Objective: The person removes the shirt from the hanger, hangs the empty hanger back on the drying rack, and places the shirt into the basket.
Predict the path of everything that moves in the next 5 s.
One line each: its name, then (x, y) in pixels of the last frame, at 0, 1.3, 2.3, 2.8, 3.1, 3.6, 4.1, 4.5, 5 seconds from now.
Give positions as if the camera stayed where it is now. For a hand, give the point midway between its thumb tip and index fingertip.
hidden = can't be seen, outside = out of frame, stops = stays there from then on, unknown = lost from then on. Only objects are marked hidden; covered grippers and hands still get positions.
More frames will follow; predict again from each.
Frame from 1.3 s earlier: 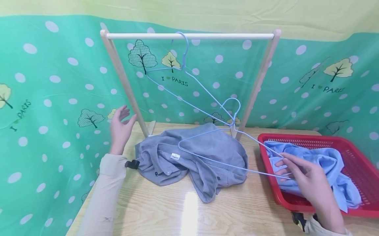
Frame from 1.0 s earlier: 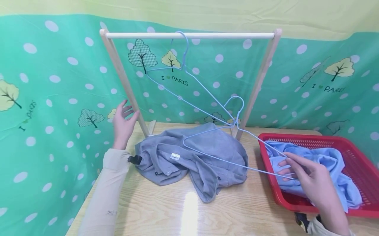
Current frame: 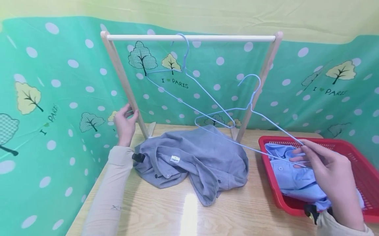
light blue wire hanger: (250, 128) (254, 88) (237, 98) stops
right hand: (301, 145) (304, 110) (280, 123) (287, 131) (279, 139) (263, 145) (247, 145) (233, 146) (219, 146)

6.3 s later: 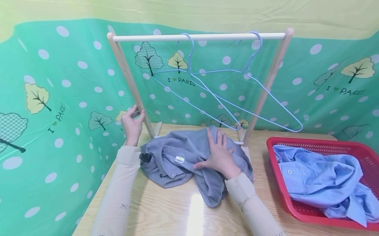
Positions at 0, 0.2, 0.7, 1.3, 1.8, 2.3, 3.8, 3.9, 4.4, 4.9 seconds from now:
gray shirt: (199, 161) (199, 161) (197, 161) (197, 161) (196, 162) (197, 163) (200, 164) (201, 164) (207, 161) (216, 160)
right hand: (199, 148) (195, 150) (187, 154) (185, 156) (186, 158) (189, 159) (196, 147) (197, 147) (198, 145) (206, 143)

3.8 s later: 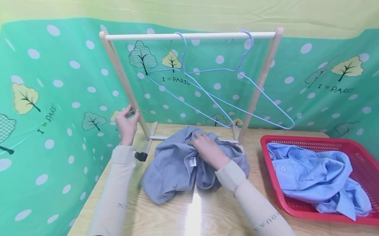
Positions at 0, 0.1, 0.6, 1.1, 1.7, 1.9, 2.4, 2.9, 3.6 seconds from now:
gray shirt: (194, 163) (195, 163) (201, 159) (210, 158) (222, 158) (228, 158) (250, 159) (266, 161) (276, 164)
right hand: (191, 146) (191, 146) (193, 144) (200, 142) (215, 140) (222, 140) (248, 143) (263, 148) (295, 149)

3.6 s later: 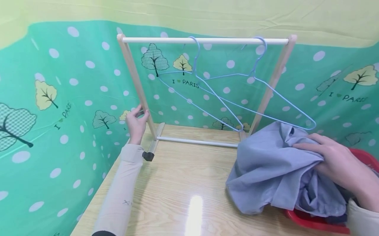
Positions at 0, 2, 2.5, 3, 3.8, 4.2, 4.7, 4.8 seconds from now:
gray shirt: (285, 170) hidden hidden (320, 181) (320, 180) (325, 179) stops

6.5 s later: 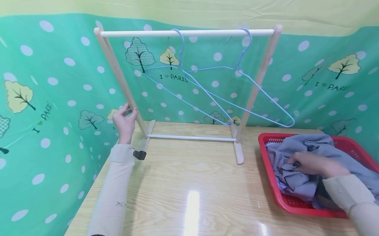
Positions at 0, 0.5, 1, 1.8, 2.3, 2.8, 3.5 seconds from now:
right hand: (290, 173) (290, 171) (299, 155) (325, 164) unknown

